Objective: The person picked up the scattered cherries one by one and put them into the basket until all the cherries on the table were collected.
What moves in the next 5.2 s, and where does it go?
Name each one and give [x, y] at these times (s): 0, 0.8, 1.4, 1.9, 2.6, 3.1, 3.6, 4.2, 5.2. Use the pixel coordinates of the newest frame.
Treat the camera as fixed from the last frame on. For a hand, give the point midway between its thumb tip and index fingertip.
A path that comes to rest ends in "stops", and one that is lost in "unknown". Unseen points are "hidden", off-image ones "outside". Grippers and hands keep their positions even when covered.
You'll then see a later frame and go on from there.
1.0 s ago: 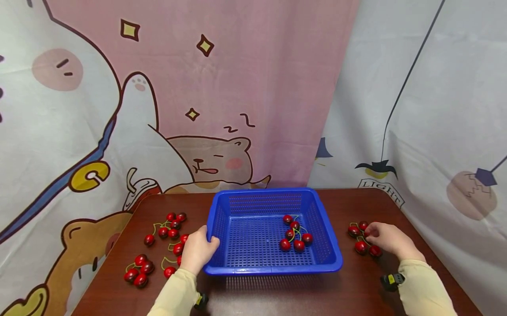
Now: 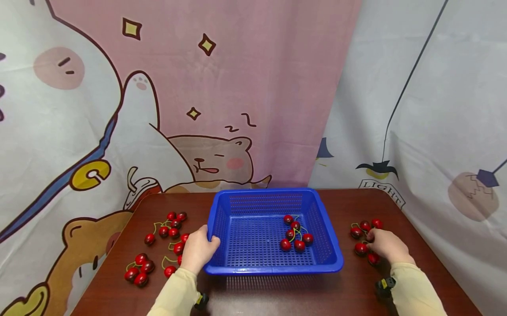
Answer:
pair of red cherries: [367, 253] [364, 259] [362, 249] [362, 225] [329, 197] [302, 201] [287, 214] [283, 222] [279, 227]
right hand: [372, 244] [377, 248] [376, 240] [376, 219] [342, 190] [313, 192] [295, 204] [290, 212] [289, 218]

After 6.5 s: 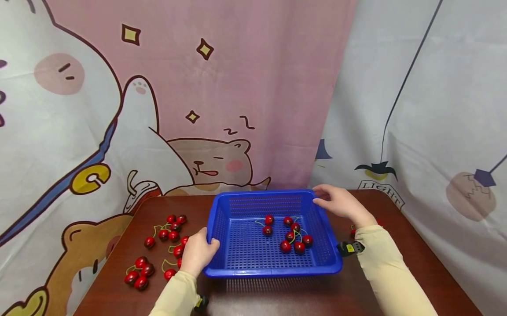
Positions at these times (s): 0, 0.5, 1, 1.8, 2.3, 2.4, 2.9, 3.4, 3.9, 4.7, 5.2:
pair of red cherries: [354, 233] [354, 233] [354, 233] [354, 233] [354, 233] [354, 233] [360, 236] [360, 236] [358, 236] [351, 222] [344, 204]
right hand: [317, 197] [339, 197] [350, 208] [354, 220] [357, 225] [357, 226] [358, 228] [359, 228] [357, 228] [357, 213] [353, 195]

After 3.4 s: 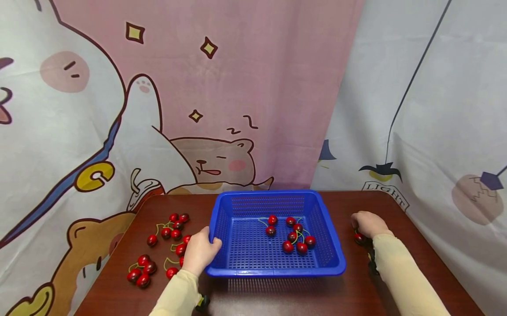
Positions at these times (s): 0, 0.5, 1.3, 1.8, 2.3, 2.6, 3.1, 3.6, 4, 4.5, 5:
pair of red cherries: [364, 238] [362, 238] [354, 224] [348, 205] [321, 202] [302, 205] [286, 220] [282, 228] [281, 230] [281, 232] [281, 234]
right hand: [362, 230] [360, 230] [360, 214] [357, 197] [328, 192] [307, 195] [287, 210] [281, 218] [281, 220] stops

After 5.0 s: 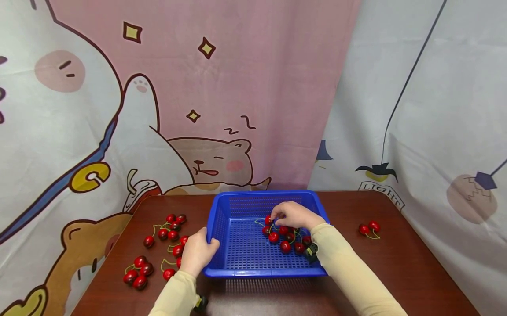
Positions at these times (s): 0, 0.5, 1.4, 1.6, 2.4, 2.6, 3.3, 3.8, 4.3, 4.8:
pair of red cherries: [369, 228] [369, 228] [369, 228] [369, 228] [369, 228] [369, 228] [369, 228] [370, 229] [367, 231] [363, 214]
right hand: [277, 222] [288, 209] [337, 198] [346, 203] [379, 223] [382, 227] [384, 238] [381, 241] [383, 239] [377, 215]

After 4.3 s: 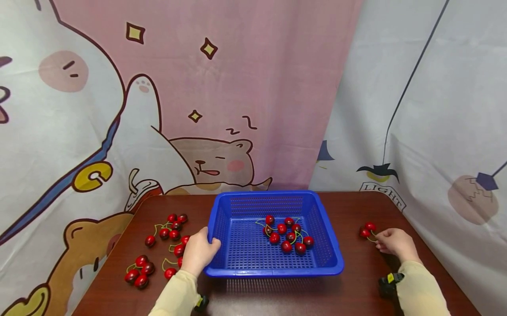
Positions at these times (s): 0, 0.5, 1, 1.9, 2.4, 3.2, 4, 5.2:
pair of red cherries: [368, 231] [364, 214] [324, 187] [272, 222] [276, 247] [280, 256] stops
right hand: [383, 240] [378, 216] [341, 189] [282, 215] [280, 237] [283, 246] [290, 226] [326, 205]

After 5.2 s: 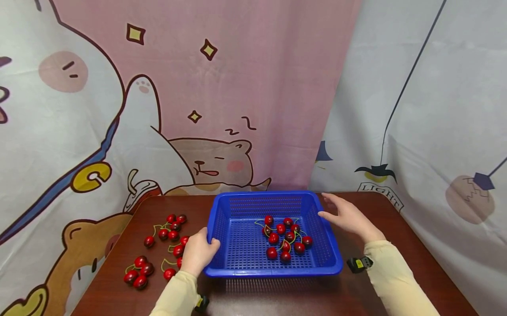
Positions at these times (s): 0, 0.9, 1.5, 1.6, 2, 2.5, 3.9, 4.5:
pair of red cherries: [174, 269] [174, 269] [174, 269] [174, 269] [174, 269] [174, 269] [179, 268] [175, 244]
left hand: [214, 240] [215, 238] [204, 232] [198, 232] [178, 240] [169, 253] [169, 261] [164, 239]
right hand: [325, 205] [325, 219] stops

